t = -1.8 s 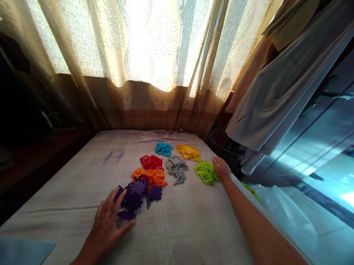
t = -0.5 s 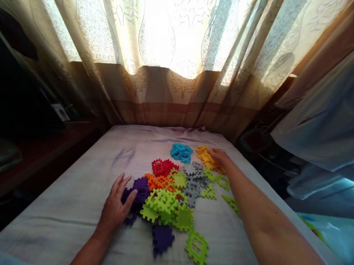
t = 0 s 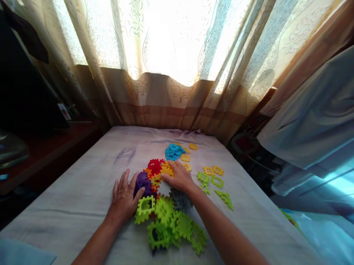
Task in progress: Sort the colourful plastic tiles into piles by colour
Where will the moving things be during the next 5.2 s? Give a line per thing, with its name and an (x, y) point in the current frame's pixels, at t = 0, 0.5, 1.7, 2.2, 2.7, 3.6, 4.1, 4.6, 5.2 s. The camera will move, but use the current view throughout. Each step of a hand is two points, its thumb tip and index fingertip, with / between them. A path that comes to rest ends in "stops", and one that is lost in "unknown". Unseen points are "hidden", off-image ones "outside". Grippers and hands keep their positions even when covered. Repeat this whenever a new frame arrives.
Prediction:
pile of colourful plastic tiles: (168, 195) (163, 196) (159, 195) (163, 199) (160, 202) (145, 184) (148, 187) (148, 187) (140, 202)
left hand: (141, 188)/(138, 173) (131, 182)/(130, 172) (132, 184)/(131, 173) (133, 183)/(132, 172) (138, 184)/(133, 171) (135, 206)/(129, 182) (121, 183)/(115, 169) (140, 175)/(135, 163) (116, 201)/(125, 176)
right hand: (162, 175)/(167, 162) (163, 148)/(165, 143) (183, 148)/(187, 145) (189, 160)/(189, 157) (179, 179)/(182, 170) (148, 201)/(158, 169) (203, 181)/(207, 174) (159, 164)/(162, 161) (158, 186)/(160, 170)

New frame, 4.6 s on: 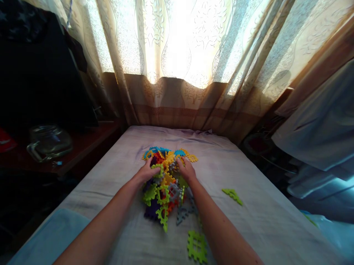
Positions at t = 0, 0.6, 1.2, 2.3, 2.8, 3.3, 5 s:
pile of colourful plastic tiles: (167, 179) (165, 190) (160, 182) (160, 173) (161, 174) (159, 176) (158, 191)
left hand: (161, 168)/(155, 157) (147, 186)/(150, 167) (156, 208)/(152, 178) (144, 148)/(140, 147) unknown
right hand: (177, 159)/(178, 157) (182, 176)/(180, 163) (169, 204)/(172, 177) (189, 158)/(192, 154) (166, 148)/(167, 147) (166, 148)/(163, 150) (166, 166)/(170, 162)

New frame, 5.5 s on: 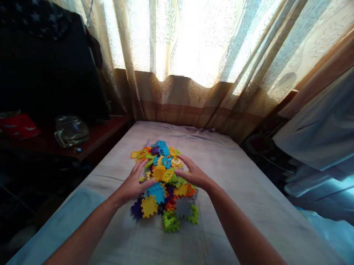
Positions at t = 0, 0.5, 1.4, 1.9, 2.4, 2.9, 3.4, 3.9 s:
pile of colourful plastic tiles: (162, 183) (160, 168) stops
lime green square tile with window: hidden hidden (180, 203) (192, 198) (211, 191) (216, 192) stops
left hand: (154, 181)/(148, 161) (159, 196)/(154, 171) (145, 200)/(149, 195) (143, 197)/(146, 193) (144, 198)/(146, 193) (145, 198)/(148, 194) (146, 199)/(149, 194) (160, 210)/(159, 199)
right hand: (173, 173)/(175, 157) (168, 193)/(172, 171) (181, 213)/(181, 193) (191, 206)/(193, 193) (210, 195)/(212, 185) (188, 200)/(180, 190) (176, 205)/(170, 198) (174, 207)/(171, 200)

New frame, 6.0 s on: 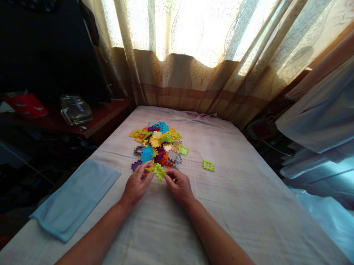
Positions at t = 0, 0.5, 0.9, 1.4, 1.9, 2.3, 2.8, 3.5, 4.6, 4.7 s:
lime green plastic frame tile: (159, 172) (159, 172) (160, 172) (162, 174) (169, 166) (205, 159) (207, 162) (207, 162) hidden hidden
lime green plastic frame tile: (157, 172) (157, 173) (158, 174) (160, 177) (158, 175) (156, 173) (156, 173) (163, 169) (210, 166) (209, 165)
left hand: (152, 173)/(151, 162) (160, 179)/(156, 166) (160, 180)/(157, 168) (158, 181)/(159, 168) (157, 181)/(157, 168) (152, 178)/(152, 164) (138, 166)/(142, 161) (137, 166)/(141, 162) (132, 172)/(136, 168) (123, 178)/(123, 172)
right hand: (165, 175)/(164, 176) (166, 175)/(165, 177) (166, 175)/(164, 178) (169, 173)/(166, 174) (177, 167)/(175, 169) (212, 159)/(210, 159) (180, 170)/(176, 169) (165, 175)/(167, 169) (213, 169)/(214, 166) (214, 169)/(214, 166)

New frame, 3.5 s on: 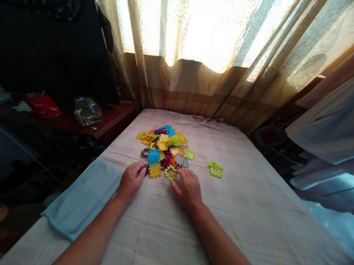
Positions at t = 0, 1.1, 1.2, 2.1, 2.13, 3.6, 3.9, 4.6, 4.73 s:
lime green plastic frame tile: (171, 173) (219, 172) stops
light blue cloth: (84, 197) (84, 197) (84, 197) (82, 195) (82, 195) (78, 177) (107, 157) (99, 172) (99, 172)
left hand: (145, 168)/(148, 165) (140, 174)/(143, 170) (130, 179)/(131, 173) (106, 191)/(100, 180) (106, 192)/(98, 181) (94, 163)/(97, 158) (111, 154)/(120, 148) (100, 199)/(91, 188) (106, 194)/(95, 183)
right hand: (172, 179)/(174, 173) (221, 175)/(222, 172) (221, 176)/(222, 172) (222, 176)/(220, 173) stops

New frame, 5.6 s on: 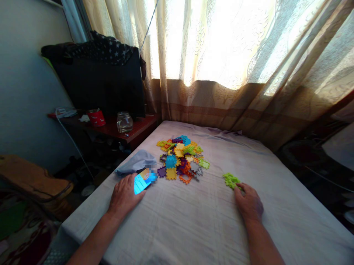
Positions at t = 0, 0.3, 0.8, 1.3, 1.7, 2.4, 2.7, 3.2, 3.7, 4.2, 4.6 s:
lime green square tile: (204, 164) (204, 164) (204, 164) (204, 164) (204, 164) (204, 164) (204, 164) (204, 164) (204, 164) (202, 162) (215, 166)
light blue cloth: (136, 163) (136, 163) (136, 163) (136, 163) (142, 157) (124, 198) (119, 196) (119, 184) stops
smartphone in brown case: (141, 183) (135, 183) (121, 181) (119, 192) (119, 192) hidden hidden hidden hidden hidden hidden
left hand: (141, 190)/(136, 174) (137, 188)/(131, 177) (122, 173)/(122, 180) (116, 175)/(110, 182) (139, 158)/(139, 159) (137, 178)/(136, 175) (142, 176)/(141, 168) (167, 167)/(169, 162) (169, 166)/(167, 159) stops
right hand: (237, 187)/(236, 185) (237, 187)/(236, 185) (237, 187)/(235, 185) (237, 187)/(235, 185) (236, 187)/(235, 185) (235, 187)/(234, 185) (236, 187)/(234, 185) (226, 183)/(222, 179) (203, 177)/(198, 174) (204, 166)/(205, 162) (215, 169)/(219, 163)

